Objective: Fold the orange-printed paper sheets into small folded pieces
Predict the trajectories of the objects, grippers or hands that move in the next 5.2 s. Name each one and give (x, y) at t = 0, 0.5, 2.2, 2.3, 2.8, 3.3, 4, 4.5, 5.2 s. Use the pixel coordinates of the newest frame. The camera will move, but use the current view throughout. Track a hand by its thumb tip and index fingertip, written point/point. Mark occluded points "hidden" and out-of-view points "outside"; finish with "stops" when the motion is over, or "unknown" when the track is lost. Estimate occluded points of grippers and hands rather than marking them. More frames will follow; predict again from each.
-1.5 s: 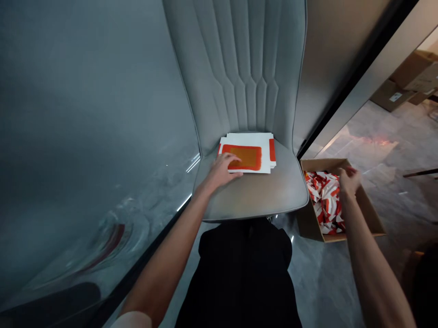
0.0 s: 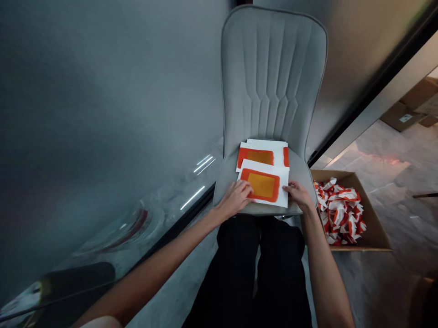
white paper sheet with orange and gold print: (264, 184) (270, 172) (275, 176) (271, 173) (271, 174) (271, 174) (270, 174) (272, 174) (270, 184)
left hand: (254, 197)/(254, 197) (258, 170)/(254, 168) (260, 168)/(258, 161) (261, 168)/(259, 162) (259, 166)/(266, 166) (264, 170)/(269, 168) (261, 169)/(266, 166) unknown
right hand: (283, 183)/(284, 184) (289, 173)/(290, 169) (286, 169)/(281, 159) (285, 167)/(285, 153) (282, 164)/(284, 161) (279, 165)/(284, 160) (283, 164)/(283, 164) (286, 165)/(285, 172) (288, 165)/(285, 167)

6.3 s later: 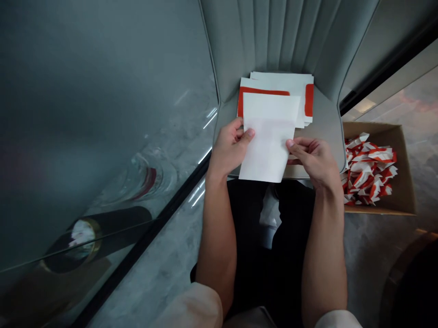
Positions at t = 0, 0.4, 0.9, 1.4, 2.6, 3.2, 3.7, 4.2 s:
white paper sheet with orange and gold print: (268, 137) (264, 133) (259, 132) (280, 142) (279, 130) (280, 127) (278, 130) (282, 138)
left hand: (258, 129)/(256, 125) (254, 125)/(253, 123) (248, 125)/(248, 126) (263, 135)/(262, 139) (257, 131)/(257, 138) (254, 130)/(256, 134) (254, 132)/(255, 136) (256, 139)/(257, 144)
right hand: (286, 141)/(286, 148) (277, 149)/(279, 155) (271, 165)/(274, 170) (289, 144)/(297, 142) (278, 155)/(274, 155) (279, 151)/(281, 160) (290, 141)/(290, 152) (303, 134)/(298, 135)

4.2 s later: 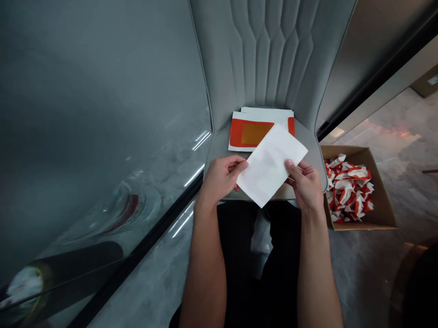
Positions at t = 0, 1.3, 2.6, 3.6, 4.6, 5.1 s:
white paper sheet with orange and gold print: (271, 164) (269, 165) (267, 171) stops
left hand: (248, 165)/(249, 169) (254, 158)/(254, 154) (255, 182)/(261, 182) (252, 189)/(261, 183) (247, 190)/(259, 183) (243, 196)/(252, 183)
right hand: (288, 160)/(284, 160) (285, 166)/(284, 172) (272, 182)/(273, 186) (275, 181)/(279, 186) (260, 204)/(268, 183) (268, 205)/(280, 187)

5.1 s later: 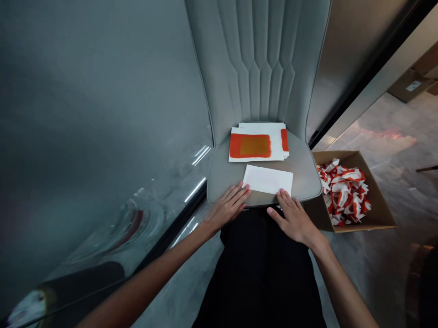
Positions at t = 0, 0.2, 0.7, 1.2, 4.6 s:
left hand: (244, 203)/(252, 190) (244, 203)/(252, 190) (246, 203)/(253, 191) (249, 203)/(255, 190) (262, 220)/(262, 200)
right hand: (268, 209)/(278, 192) (269, 213)/(282, 198) (263, 213)/(264, 196) (272, 214)/(278, 197) (295, 208)/(295, 206)

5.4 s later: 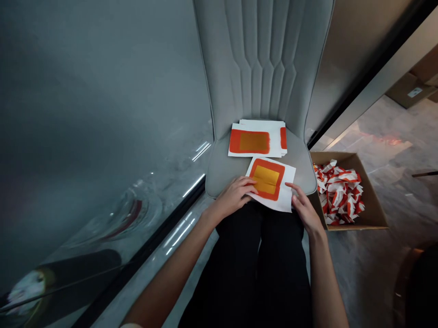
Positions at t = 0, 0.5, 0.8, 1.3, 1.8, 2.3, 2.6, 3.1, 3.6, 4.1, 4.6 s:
white paper sheet with orange and gold print: (270, 182) (262, 177) (261, 171) (260, 169) (259, 171) (260, 170) (260, 174) (262, 176) stops
left hand: (252, 196)/(257, 196) (245, 193)/(253, 192) (240, 192)/(252, 190) (246, 185)/(252, 185) (250, 193)/(250, 181) (247, 180)/(244, 174) (250, 183)/(249, 178) (254, 183)/(252, 177) (255, 182)/(255, 177) (257, 182)/(257, 180) (256, 182)/(257, 183)
right hand: (289, 197)/(286, 185) (276, 185)/(274, 174) (275, 182)/(272, 175) (275, 180)/(279, 167) (272, 189)/(269, 177) (274, 189)/(272, 176) (274, 189)/(272, 178) (273, 184)/(272, 178) (271, 183)/(271, 179) (270, 184)/(269, 178) (269, 182)/(266, 181)

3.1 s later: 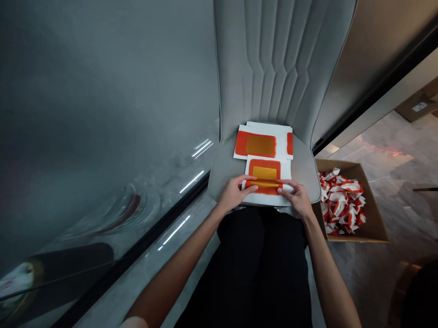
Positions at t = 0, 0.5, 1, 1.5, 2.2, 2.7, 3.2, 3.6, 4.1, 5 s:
left hand: (258, 187)/(256, 180) (259, 186)/(260, 180) (261, 186)/(261, 184) (260, 186)/(261, 186) (260, 185)/(257, 186) (264, 187)/(266, 185) (271, 187)/(271, 186) (270, 188)/(270, 186) (259, 189)/(259, 189) (257, 184)/(251, 181)
right hand: (278, 189)/(277, 183) (276, 189)/(275, 184) (274, 188)/(274, 182) (273, 187)/(270, 185) (285, 189)/(293, 181) (279, 188)/(279, 182) (281, 186)/(283, 177) (274, 185)/(274, 185) (278, 188)/(279, 190) (274, 187)/(274, 186)

